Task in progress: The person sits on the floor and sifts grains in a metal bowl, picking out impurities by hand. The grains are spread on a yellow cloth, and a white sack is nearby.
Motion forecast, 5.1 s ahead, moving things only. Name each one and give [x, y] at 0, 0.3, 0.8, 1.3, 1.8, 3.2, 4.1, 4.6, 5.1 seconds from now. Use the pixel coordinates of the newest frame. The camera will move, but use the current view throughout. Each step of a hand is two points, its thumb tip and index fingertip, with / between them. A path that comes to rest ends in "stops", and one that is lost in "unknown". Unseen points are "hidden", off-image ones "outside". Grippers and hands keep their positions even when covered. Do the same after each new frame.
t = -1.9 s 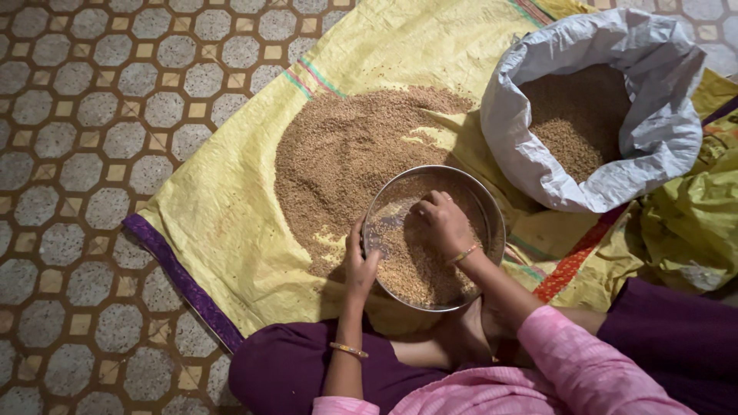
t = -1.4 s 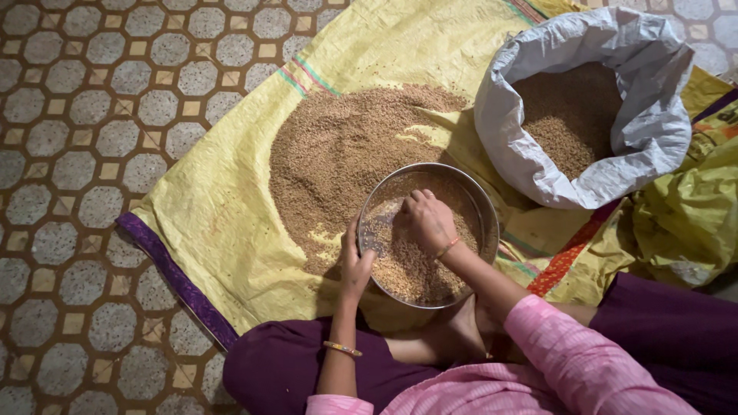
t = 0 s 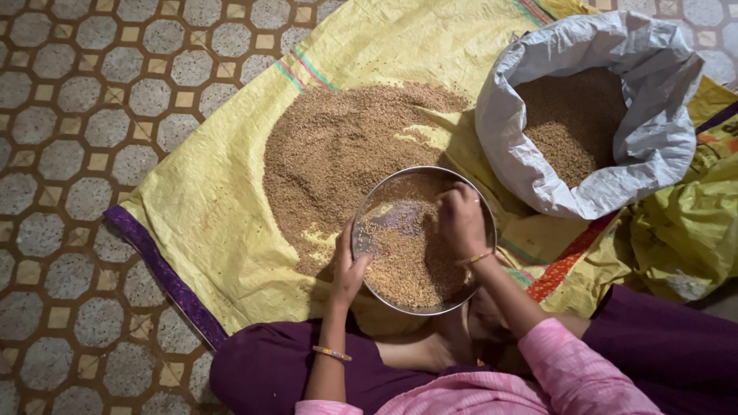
left hand: [367, 257]/[352, 216] [368, 254]/[353, 215] [372, 250]/[357, 217] [358, 244]/[351, 215] [360, 241]/[355, 214] [368, 250]/[352, 217] stops
right hand: [440, 199]/[442, 198] [408, 228]/[410, 221] [366, 241]/[364, 235] [435, 205]/[439, 201] [425, 232]/[428, 230] [392, 252]/[392, 248] [389, 256]/[391, 248] [396, 250]/[397, 241] [407, 232]/[413, 231]

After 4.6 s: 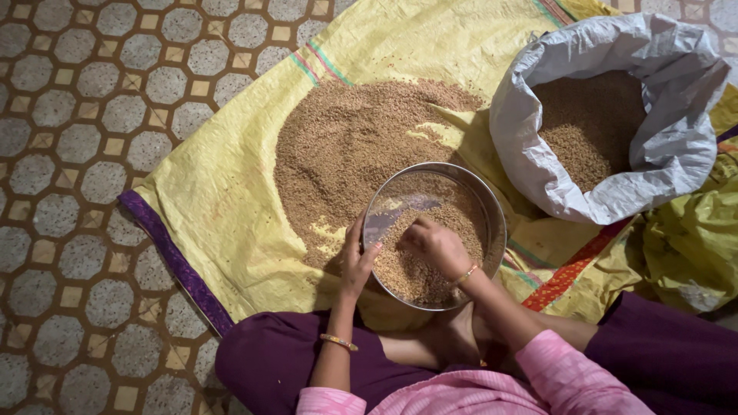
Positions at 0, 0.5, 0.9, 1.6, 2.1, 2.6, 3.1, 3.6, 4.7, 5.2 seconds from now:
right hand: [405, 246]/[406, 237] [417, 229]/[423, 229] [409, 252]/[406, 246] [410, 248]/[409, 244] [419, 239]/[424, 231] [405, 260]/[403, 257] [444, 214]/[439, 214] [393, 263]/[391, 266] [428, 211]/[435, 211] [399, 246]/[398, 243]

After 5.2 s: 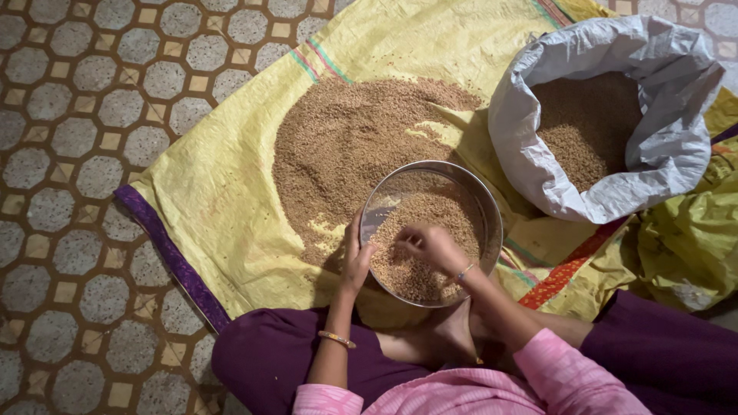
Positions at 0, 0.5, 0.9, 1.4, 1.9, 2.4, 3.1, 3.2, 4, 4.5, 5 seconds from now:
right hand: [399, 246]/[397, 243] [465, 193]/[456, 194] [427, 269]/[423, 274] [439, 278]/[443, 281] [417, 278]/[413, 281] [395, 274]/[392, 277] [412, 227]/[406, 236] [400, 244]/[393, 253] [398, 263]/[396, 269] [426, 224]/[426, 221] [423, 224]/[419, 219]

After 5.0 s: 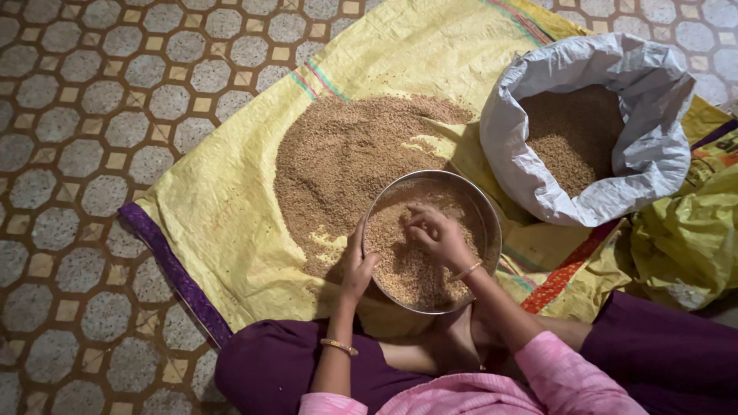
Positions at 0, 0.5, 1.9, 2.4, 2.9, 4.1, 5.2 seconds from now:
round metal sieve bowl: [431, 242] [423, 239] [409, 229] [405, 232] [394, 232] [421, 247] [423, 247]
left hand: [377, 255]/[362, 213] [355, 251]/[352, 232] [357, 245]/[338, 218] [344, 233]/[345, 241] [333, 234]/[325, 227] [357, 243]/[352, 221] [364, 246]/[358, 219]
right hand: [413, 234]/[409, 229] [345, 292]/[330, 285] [489, 197]/[463, 203] [491, 196]/[459, 207] [482, 201]/[453, 212] [473, 215]/[472, 221] [415, 211]/[417, 206]

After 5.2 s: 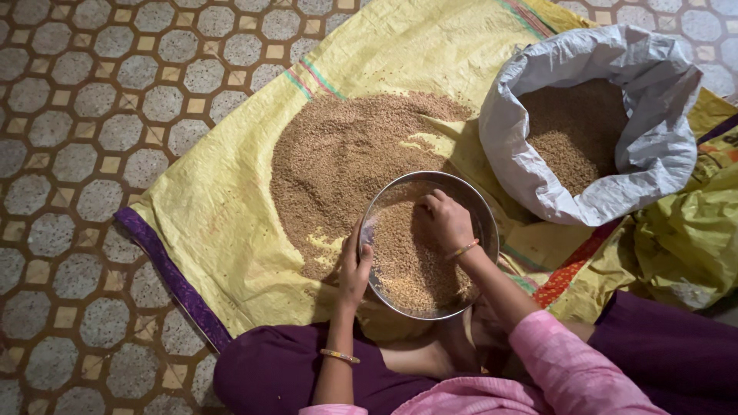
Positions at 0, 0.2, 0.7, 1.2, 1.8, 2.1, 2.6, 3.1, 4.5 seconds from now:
right hand: [419, 209]/[422, 203] [437, 208]/[441, 207] [442, 214]/[449, 209] [435, 212]/[434, 207] [451, 220]/[456, 219] [416, 261]/[416, 258] [395, 263]/[388, 252] [407, 261]/[400, 256] [400, 285]/[396, 282]

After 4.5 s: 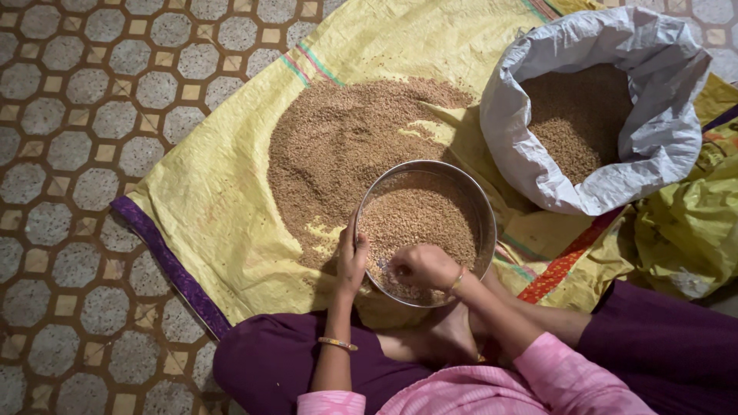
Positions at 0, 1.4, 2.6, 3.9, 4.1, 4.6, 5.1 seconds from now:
right hand: [400, 275]/[396, 272] [402, 251]/[397, 255] [406, 223]/[399, 230] [430, 220]/[434, 213] [430, 221]/[432, 217] [417, 231]/[419, 225] [416, 232]/[424, 229]

